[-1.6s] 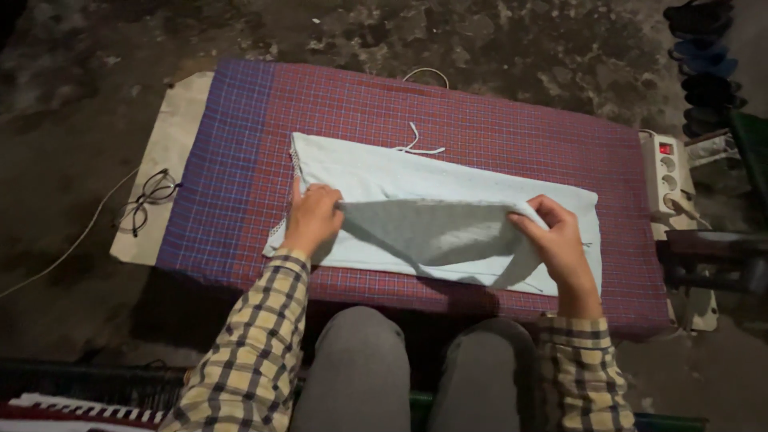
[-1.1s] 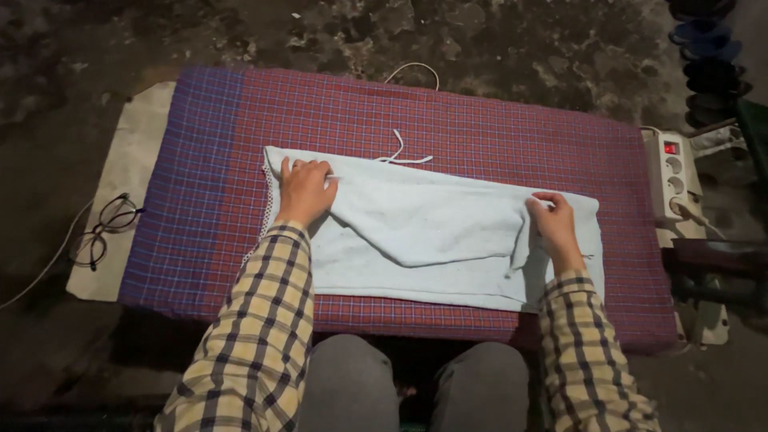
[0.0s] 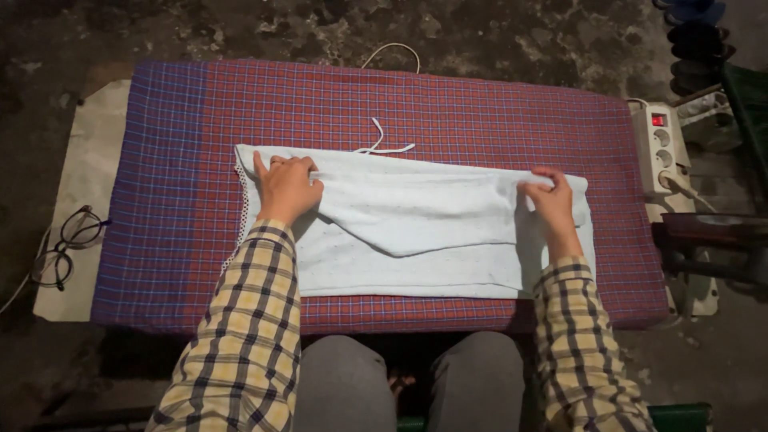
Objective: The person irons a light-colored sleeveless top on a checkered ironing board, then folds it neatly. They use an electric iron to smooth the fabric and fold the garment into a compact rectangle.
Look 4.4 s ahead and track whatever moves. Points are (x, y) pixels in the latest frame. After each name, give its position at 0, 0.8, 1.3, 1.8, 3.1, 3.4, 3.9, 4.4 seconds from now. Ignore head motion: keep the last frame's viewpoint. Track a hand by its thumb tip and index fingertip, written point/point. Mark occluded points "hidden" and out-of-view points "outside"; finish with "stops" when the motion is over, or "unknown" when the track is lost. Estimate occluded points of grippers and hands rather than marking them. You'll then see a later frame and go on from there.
left hand: (317, 183)/(313, 173) (313, 180)/(314, 174) (313, 178)/(313, 170) (307, 180)/(307, 169) (534, 257)/(536, 224) (556, 242)/(548, 214) (556, 242)/(547, 202) (544, 217)/(531, 194)
right hand: (521, 184)/(538, 176) (416, 256)/(418, 253) (383, 252)/(376, 257) (411, 270)/(410, 281) (586, 225)/(593, 231) (581, 223)/(598, 228) (569, 221)/(578, 215) (567, 205)/(568, 184)

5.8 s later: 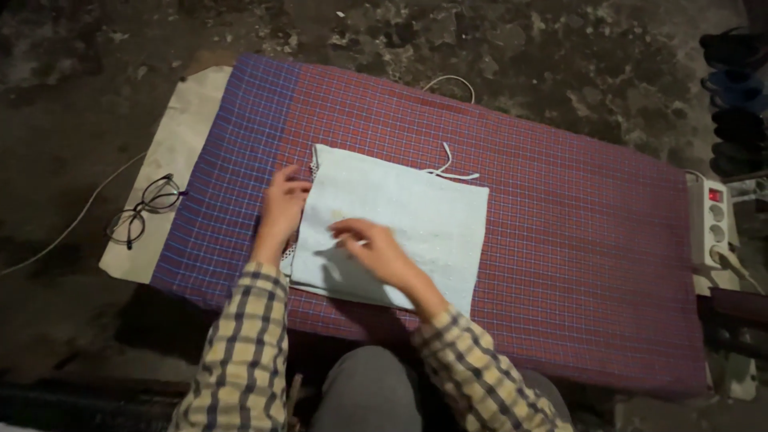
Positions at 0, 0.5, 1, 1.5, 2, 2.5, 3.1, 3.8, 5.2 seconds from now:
light blue top with lace neckline: (390, 228) (394, 228) (402, 238) (402, 238) (400, 241) (405, 240) (400, 236) (396, 227) (470, 256)
left hand: (307, 196)/(307, 170) (407, 231)/(395, 197) (378, 256)/(357, 222) (365, 271)/(344, 238) (419, 287)/(415, 248) (458, 292)/(452, 251) (458, 294)/(456, 254) (473, 295)/(467, 276) (423, 213)/(417, 207)
right hand: (349, 236)/(337, 225) (438, 212)/(451, 189) (479, 255)/(504, 233) (484, 311)/(514, 293) (466, 296)/(487, 271) (461, 321)/(477, 313) (474, 308)/(486, 302) (464, 235)/(465, 234) (522, 285)/(529, 275)

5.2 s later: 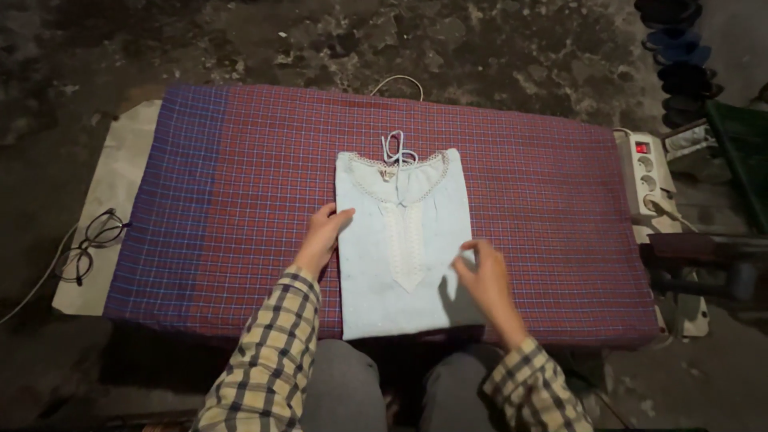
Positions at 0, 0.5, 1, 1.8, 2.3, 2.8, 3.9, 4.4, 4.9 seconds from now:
light blue top with lace neckline: (404, 244) (406, 242) (409, 244) (415, 246) (353, 279) outside outside outside outside
left hand: (352, 210)/(350, 205) (367, 275)/(363, 268) (356, 266)/(357, 272) (350, 174)/(359, 174) (184, 291)/(204, 266) outside outside outside outside
right hand: (454, 262)/(461, 252) (449, 268)/(467, 264) (461, 270)/(465, 267) (479, 176)/(472, 181) (474, 234)/(454, 223) outside outside outside outside

